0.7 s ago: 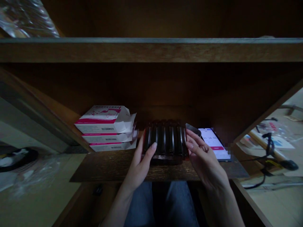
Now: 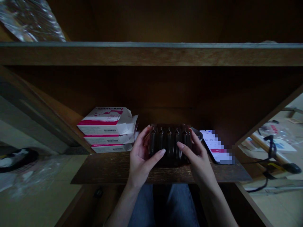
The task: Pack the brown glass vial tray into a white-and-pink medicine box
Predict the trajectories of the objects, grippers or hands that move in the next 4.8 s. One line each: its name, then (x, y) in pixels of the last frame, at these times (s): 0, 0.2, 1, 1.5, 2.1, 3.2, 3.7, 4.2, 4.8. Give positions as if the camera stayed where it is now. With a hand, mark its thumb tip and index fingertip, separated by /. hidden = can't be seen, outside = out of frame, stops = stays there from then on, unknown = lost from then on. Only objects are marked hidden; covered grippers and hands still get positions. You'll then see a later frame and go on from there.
brown glass vial tray: (169, 144) (170, 144) (168, 148) (168, 151) (170, 151) (174, 139) (173, 140) (170, 139) (165, 142)
left hand: (163, 150)/(150, 127) (166, 154)/(149, 125) (167, 159)/(155, 132) (165, 164)/(158, 139) (164, 164)/(161, 146) (167, 156)/(156, 126) (161, 148)/(164, 126) (166, 152)/(154, 121) (164, 158)/(150, 126)
right hand: (178, 143)/(185, 127) (179, 149)/(188, 125) (174, 159)/(177, 133) (177, 163)/(178, 139) (204, 145)/(184, 139) (183, 152)/(186, 131) (184, 149)/(184, 128) (179, 148)/(183, 126) (174, 157)/(178, 132)

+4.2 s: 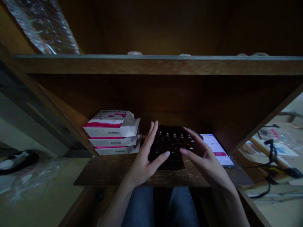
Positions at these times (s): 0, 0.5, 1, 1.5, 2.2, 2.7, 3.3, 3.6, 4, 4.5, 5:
brown glass vial tray: (172, 141) (167, 145) (168, 144) (169, 143) (159, 142) (156, 139) (165, 147) (165, 150) (169, 145) (177, 144) (186, 130)
folded white paper leaflet: (194, 134) (194, 134) (194, 134) (193, 134) (193, 133) (202, 127) (178, 144) (174, 149) (181, 150) (189, 148) (200, 131)
left hand: (168, 154)/(157, 124) (166, 161)/(152, 129) (168, 161)/(152, 125) (170, 158)/(144, 123) (148, 133)/(150, 132) (148, 132)/(148, 131) (162, 139)/(158, 133) (169, 147)/(156, 136) (172, 146)/(158, 133) (177, 139)/(170, 123) (123, 129)/(125, 111)
right hand: (181, 150)/(184, 129) (175, 159)/(179, 135) (178, 160)/(182, 134) (183, 149)/(190, 127) (193, 139)/(189, 140) (204, 126)/(202, 127) (178, 141)/(180, 146) (174, 144)/(187, 131) (177, 149)/(176, 148) (179, 151)/(175, 143) (193, 132)/(187, 128)

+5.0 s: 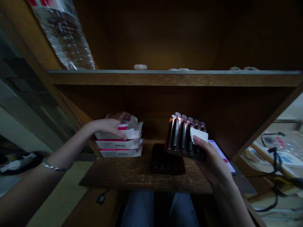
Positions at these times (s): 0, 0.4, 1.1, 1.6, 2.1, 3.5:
brown glass vial tray: (186, 135) (187, 131) (190, 134) (187, 126) hidden hidden
folded white paper leaflet: (199, 136) (198, 133) (193, 139) (188, 137) hidden hidden
white-and-pink medicine box: (118, 128) (138, 132) (147, 132) (159, 137) (155, 131) (171, 126)
left hand: (128, 132)/(130, 115) (154, 151)/(157, 117) (166, 144)/(174, 114) (176, 150)/(179, 116) (174, 143)/(175, 109) (183, 142)/(173, 103)
right hand: (193, 137)/(188, 133) (189, 132)/(194, 129) (183, 138)/(194, 129) (182, 135)/(179, 127) (179, 153)/(173, 141) (184, 129)/(190, 112)

